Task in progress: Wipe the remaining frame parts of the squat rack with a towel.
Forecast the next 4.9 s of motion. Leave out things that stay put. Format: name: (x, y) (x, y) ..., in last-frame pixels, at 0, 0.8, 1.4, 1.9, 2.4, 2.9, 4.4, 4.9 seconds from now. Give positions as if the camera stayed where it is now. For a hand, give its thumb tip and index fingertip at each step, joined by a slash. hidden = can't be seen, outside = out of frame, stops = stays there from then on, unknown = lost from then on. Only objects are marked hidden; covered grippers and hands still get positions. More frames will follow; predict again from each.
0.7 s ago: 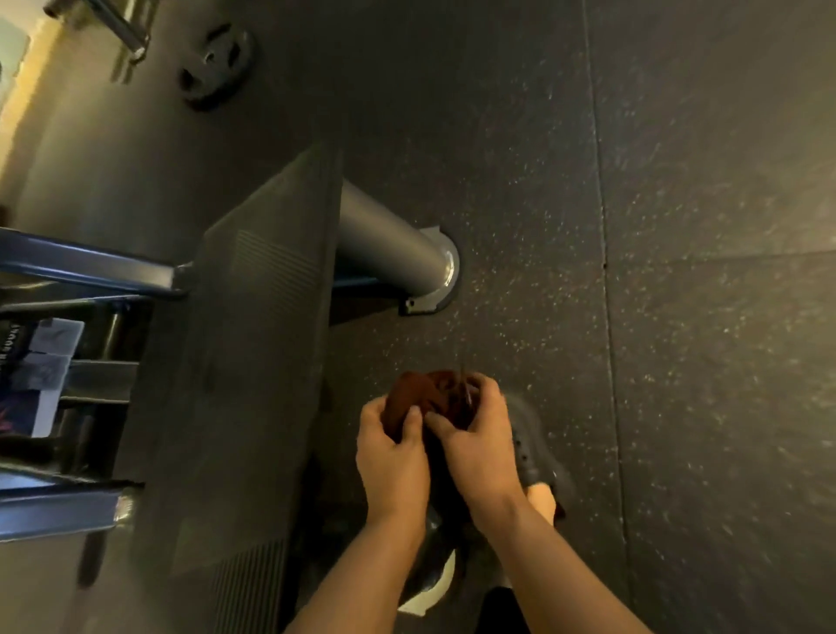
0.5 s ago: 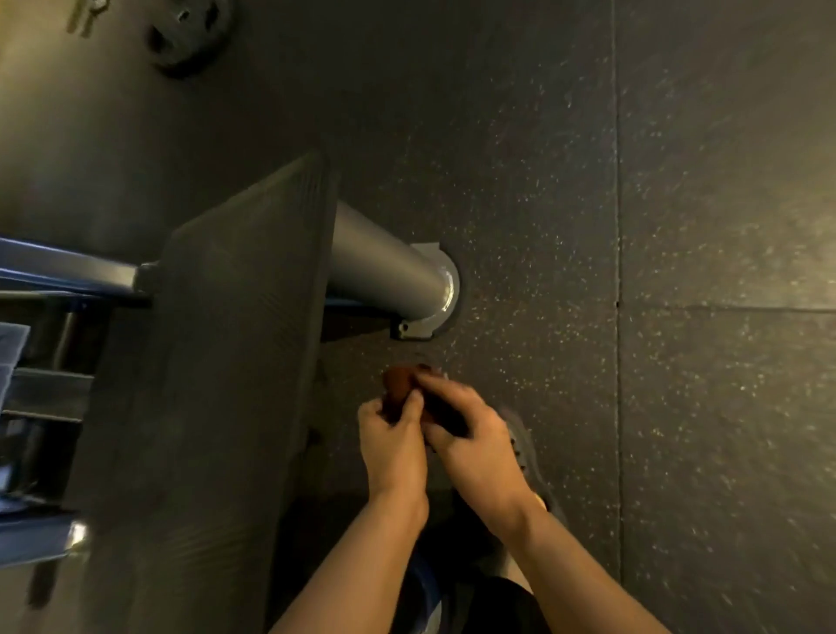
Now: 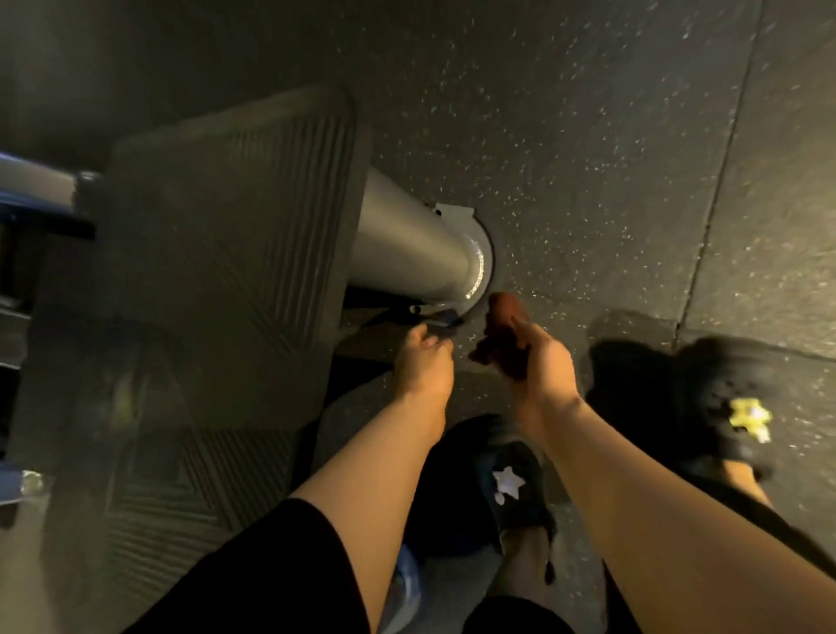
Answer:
dark brown towel: (503, 336) (508, 255) hidden hidden hidden hidden hidden hidden
left hand: (448, 347)/(428, 326) (493, 276)/(469, 278) unknown
right hand: (507, 326)/(495, 322) (527, 253)/(502, 248) unknown

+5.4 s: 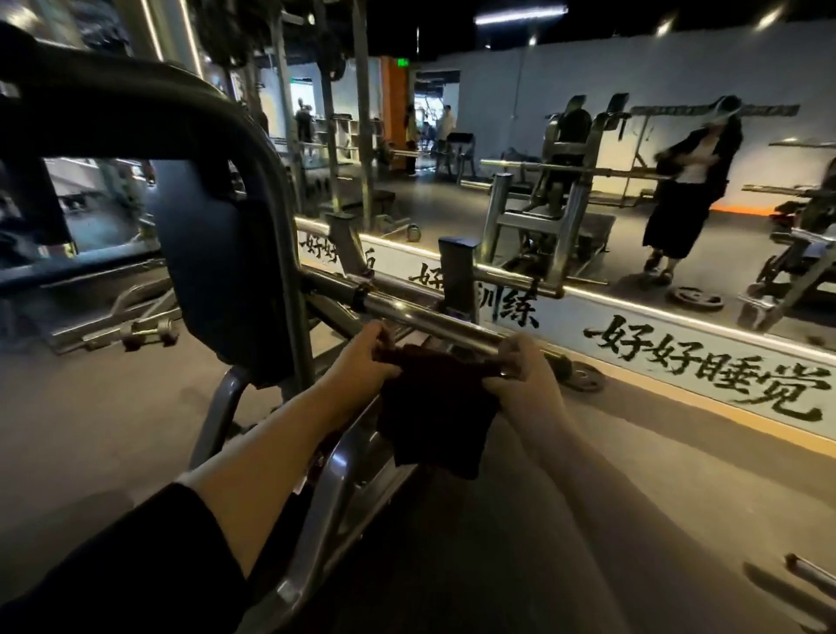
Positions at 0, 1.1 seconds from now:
dark brown towel: (438, 408) (426, 327)
left hand: (394, 378)/(399, 349) (418, 331)/(425, 305)
right hand: (487, 384)/(487, 357) (422, 335)/(437, 318)

